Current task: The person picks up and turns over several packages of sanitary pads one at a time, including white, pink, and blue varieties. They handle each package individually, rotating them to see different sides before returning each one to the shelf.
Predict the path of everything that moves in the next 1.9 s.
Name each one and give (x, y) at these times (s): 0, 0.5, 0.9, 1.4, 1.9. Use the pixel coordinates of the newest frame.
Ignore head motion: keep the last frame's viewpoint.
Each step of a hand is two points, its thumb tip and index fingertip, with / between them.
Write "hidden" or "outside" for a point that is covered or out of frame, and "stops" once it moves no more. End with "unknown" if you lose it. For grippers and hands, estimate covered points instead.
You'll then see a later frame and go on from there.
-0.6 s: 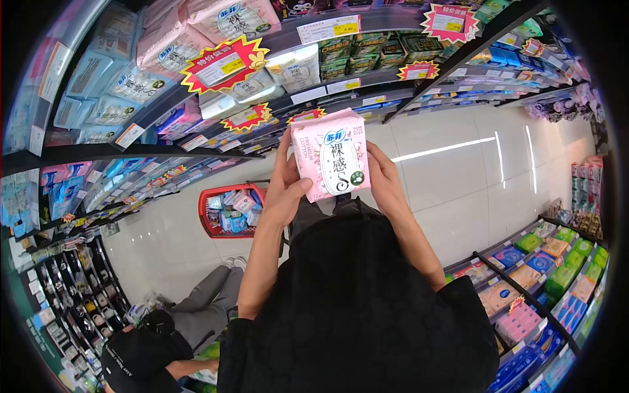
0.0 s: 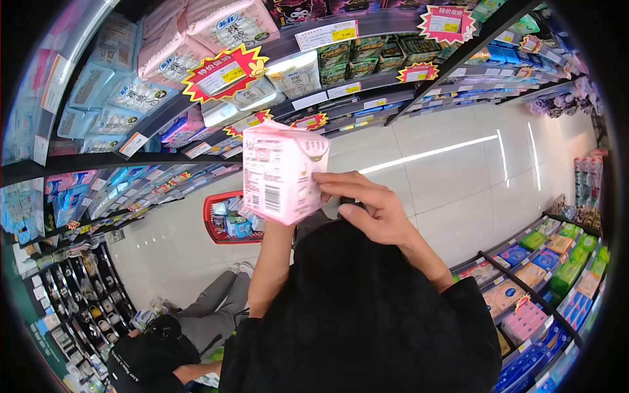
pink sanitary pad package: (284, 172) (308, 158) (313, 145) (200, 15) outside
left hand: (284, 174)/(305, 165) (297, 172)/(284, 147) (309, 183)/(271, 131) (204, 71)/(157, 28) (186, 14)/outside
right hand: (344, 211)/(325, 189) (345, 189)/(345, 138) (339, 188)/(342, 119) (232, 53)/outside outside

